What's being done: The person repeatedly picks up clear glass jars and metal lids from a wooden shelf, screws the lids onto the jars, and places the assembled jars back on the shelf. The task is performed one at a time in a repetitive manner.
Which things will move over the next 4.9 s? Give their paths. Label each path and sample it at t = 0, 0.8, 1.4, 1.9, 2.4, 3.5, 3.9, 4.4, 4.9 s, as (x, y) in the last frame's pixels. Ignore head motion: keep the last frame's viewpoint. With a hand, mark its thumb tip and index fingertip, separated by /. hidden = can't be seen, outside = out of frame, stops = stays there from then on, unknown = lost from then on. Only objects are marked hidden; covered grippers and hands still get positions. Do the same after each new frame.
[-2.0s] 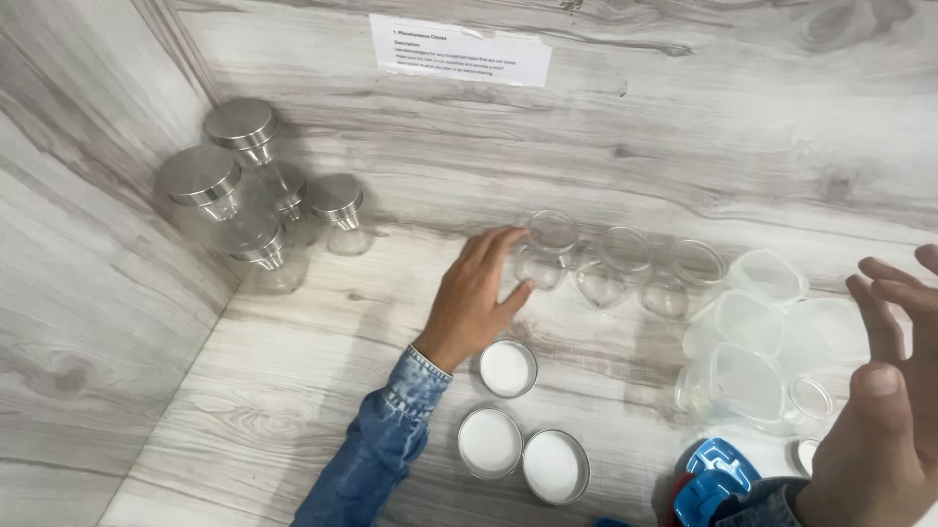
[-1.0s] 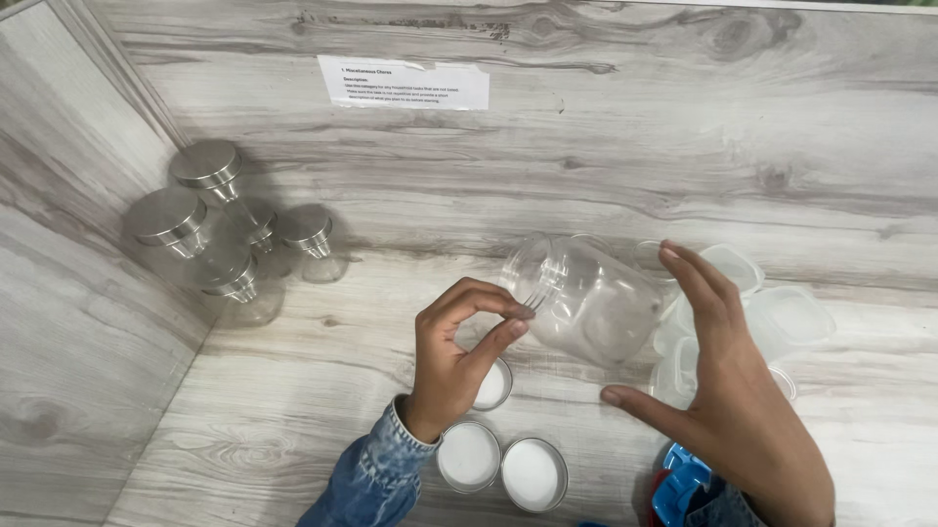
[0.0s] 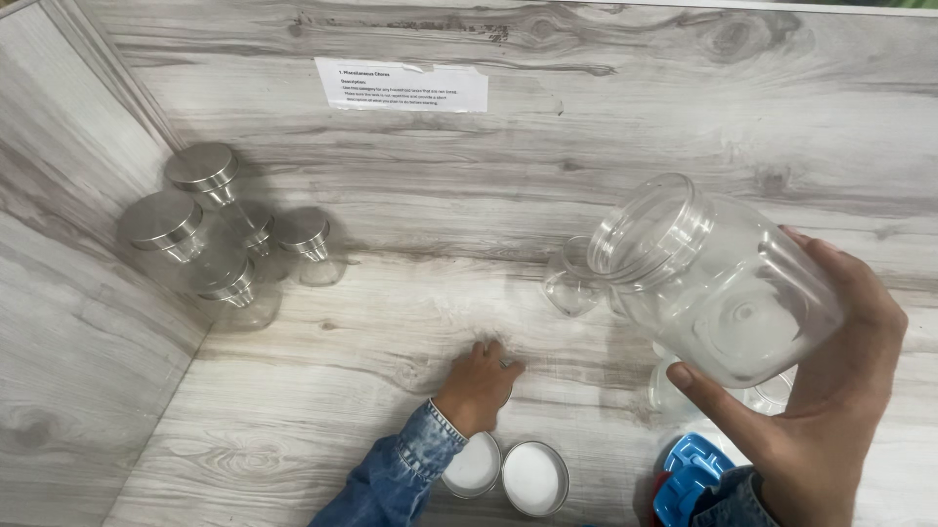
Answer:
clear glass jar: (718, 284) (758, 265) (721, 278) (722, 278) (683, 309) (623, 349) (618, 350) (650, 366) (647, 353)
metal lid with white lining: (485, 366) (484, 306) (410, 249) (410, 254) (456, 272) (510, 322) (506, 328) (540, 367) (541, 354)
left hand: (487, 412)/(518, 364) (532, 335)/(485, 247) (343, 251)/(426, 211) (347, 263)/(418, 224) (387, 278)/(452, 233) (517, 376)/(513, 243) (543, 372)/(516, 257) (576, 423)/(536, 303) (585, 419)/(541, 286)
right hand: (670, 365)/(828, 248) (685, 352)/(865, 253) (659, 363)/(822, 255) (662, 364)/(827, 257) (640, 386)/(782, 253) (638, 434)/(684, 277) (628, 437)/(678, 275) (706, 334)/(642, 277) (689, 390)/(671, 269)

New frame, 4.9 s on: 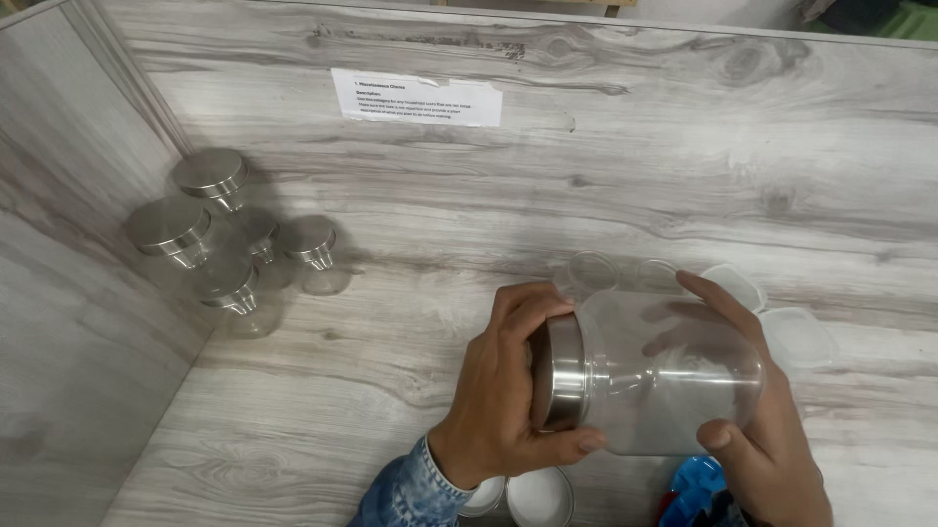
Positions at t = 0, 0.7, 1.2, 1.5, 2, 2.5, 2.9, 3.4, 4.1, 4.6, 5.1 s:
clear glass jar: (663, 373) (658, 394) (694, 402) (700, 387) (705, 430) (752, 442) (736, 436) (696, 425) (739, 421) (735, 436) (705, 425)
metal lid with white lining: (558, 372) (549, 351) (568, 392) (597, 404) (588, 387) (619, 442) (624, 444) (580, 388) (625, 434) (607, 425) (584, 391)
left hand: (601, 438)/(556, 303) (560, 372)/(573, 299) (603, 453)/(575, 309) (633, 484)/(616, 363) (609, 423)/(616, 348) (650, 524)/(640, 384) (658, 525)/(638, 395) (602, 411)/(609, 342) (664, 522)/(642, 397) (642, 484)/(623, 356) (613, 434)/(611, 331)
right hand: (708, 413)/(684, 289) (629, 471)/(740, 322) (695, 480)/(772, 313) (776, 444)/(728, 279) (796, 394)/(834, 385) (789, 496)/(775, 356) (863, 421)/(747, 330) (783, 421)/(786, 391) (818, 448)/(784, 361) (781, 417)/(773, 328) (780, 508)/(771, 382)

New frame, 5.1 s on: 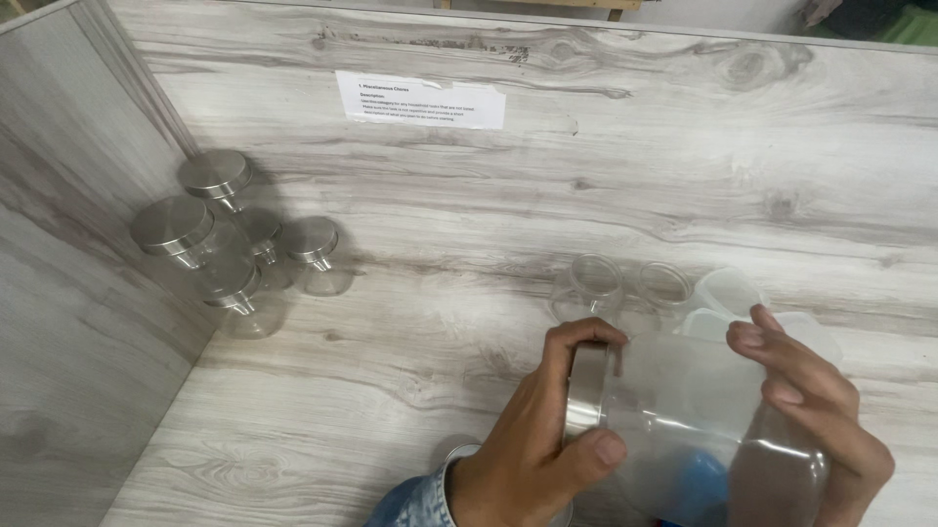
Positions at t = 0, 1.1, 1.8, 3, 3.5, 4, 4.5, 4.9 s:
clear glass jar: (711, 427) (713, 435) (753, 433) (746, 440) (749, 438) (798, 437) (622, 315) (366, 214)
metal lid with white lining: (588, 392) (587, 399) (636, 446) (615, 441) (623, 444) (670, 437) (524, 319) (328, 190)
left hand: (618, 436)/(615, 332) (603, 450)/(617, 350) outside/(655, 429) (658, 524)/(629, 397) outside/(637, 421) outside/(626, 338) (586, 425)/(559, 302) (398, 248)/(305, 199)
right hand: (786, 513)/(778, 385) (807, 438)/(805, 391) (845, 457)/(759, 314) (804, 514)/(799, 375) (858, 464)/(792, 353) outside/(852, 361) (817, 447)/(776, 316) (895, 422)/(871, 328)

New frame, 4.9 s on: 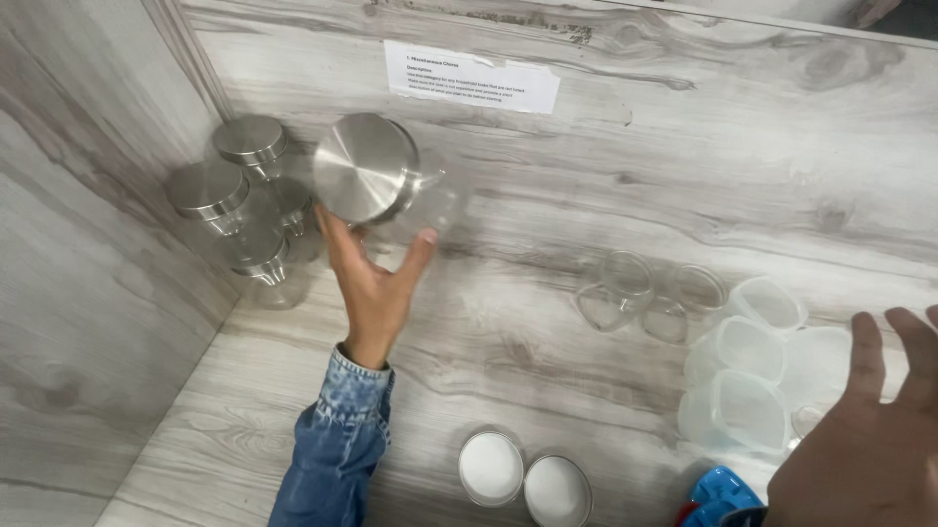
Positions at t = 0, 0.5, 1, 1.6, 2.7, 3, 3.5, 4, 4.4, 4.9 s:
clear glass jar: (402, 196) (326, 212) (328, 212) (326, 190) stops
metal lid with white lining: (365, 168) (309, 174) (313, 176) (314, 156) (321, 153) stops
clear glass jar: (614, 291) (614, 291) (614, 291) (614, 291) (614, 291) (614, 291) (614, 291) (614, 291) (643, 301) (665, 340)
metal lid with white lining: (491, 467) (491, 467) (491, 467) (491, 467) (491, 467) (541, 476) (744, 379) (687, 351) (730, 338) (842, 379)
left hand: (433, 234)/(341, 176) (365, 215)/(295, 217) (369, 214)/(304, 224) (378, 224)/(342, 207) outside/(533, 451) (483, 488)/(523, 435) (630, 407)/(649, 329) (623, 382)/(636, 322) (637, 376)/(652, 297) (635, 431)/(632, 296)
right hand: outside outside outside outside outside outside outside outside outside (672, 426)/(773, 272)

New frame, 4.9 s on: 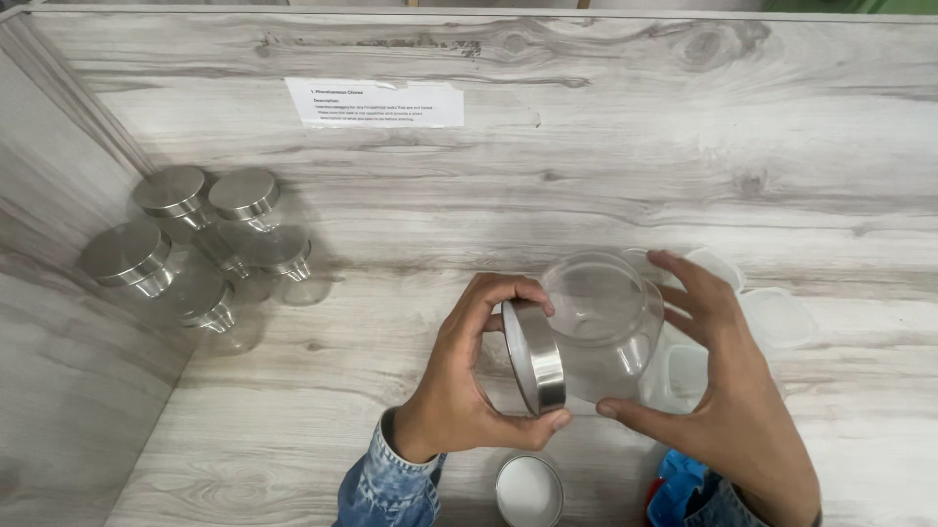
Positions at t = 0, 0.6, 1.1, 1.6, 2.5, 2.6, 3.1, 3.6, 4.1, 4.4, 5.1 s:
clear glass jar: (598, 325) (785, 293) (814, 314) (642, 362) (672, 361) (671, 363) (644, 381) (667, 376) (645, 372) (627, 381) (662, 382)
metal lid with white lining: (533, 356) (473, 302) (452, 273) (551, 325) (567, 368) (565, 373) (537, 359) (565, 387) (535, 367) (521, 348) (544, 396)
left hand: (560, 417)/(539, 292) (484, 358)/(457, 231) (410, 289)/(462, 247) (557, 374)/(522, 262) (595, 454)/(560, 311) (595, 460)/(559, 310) (532, 399)/(550, 298) (611, 459)/(568, 342) (557, 432)/(530, 295) (506, 359)/(542, 297) (588, 453)/(544, 318)
right hand: (594, 406)/(660, 251) (726, 363)/(875, 282) (858, 405)/(871, 296) (615, 433)/(659, 297) (768, 351)/(666, 265) (797, 387)/(670, 288) (672, 461)/(719, 318) (829, 377)/(661, 283) (706, 431)/(690, 310) (627, 464)/(668, 337) (727, 299)/(676, 242)

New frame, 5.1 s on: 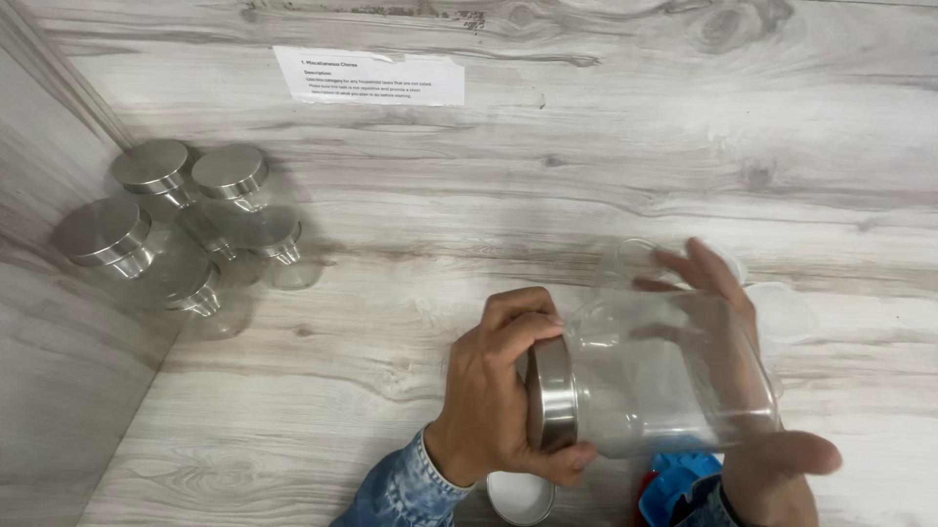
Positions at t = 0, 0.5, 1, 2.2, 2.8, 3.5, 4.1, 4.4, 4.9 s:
clear glass jar: (667, 373) (622, 363) (669, 380) (748, 393) (684, 408) (671, 408) (735, 403) (700, 420) (752, 423)
metal lid with white lining: (551, 392) (513, 330) (539, 375) (624, 421) (563, 369) (554, 371) (601, 414) (567, 372) (612, 419)
left hand: (596, 452)/(550, 307) (498, 360)/(534, 275) (575, 458)/(546, 305) (696, 521)/(645, 374) (557, 384)/(601, 298) (553, 373)/(591, 307) (658, 508)/(612, 357) (572, 400)/(599, 319) (657, 521)/(621, 372)
right hand: (749, 293)/(691, 228) (634, 466)/(691, 346) (662, 466)/(723, 300) (916, 429)/(831, 344) (748, 468)/(747, 377) (745, 351)/(761, 311) (799, 354)/(771, 264) (765, 423)/(804, 388) (839, 467)/(825, 344)

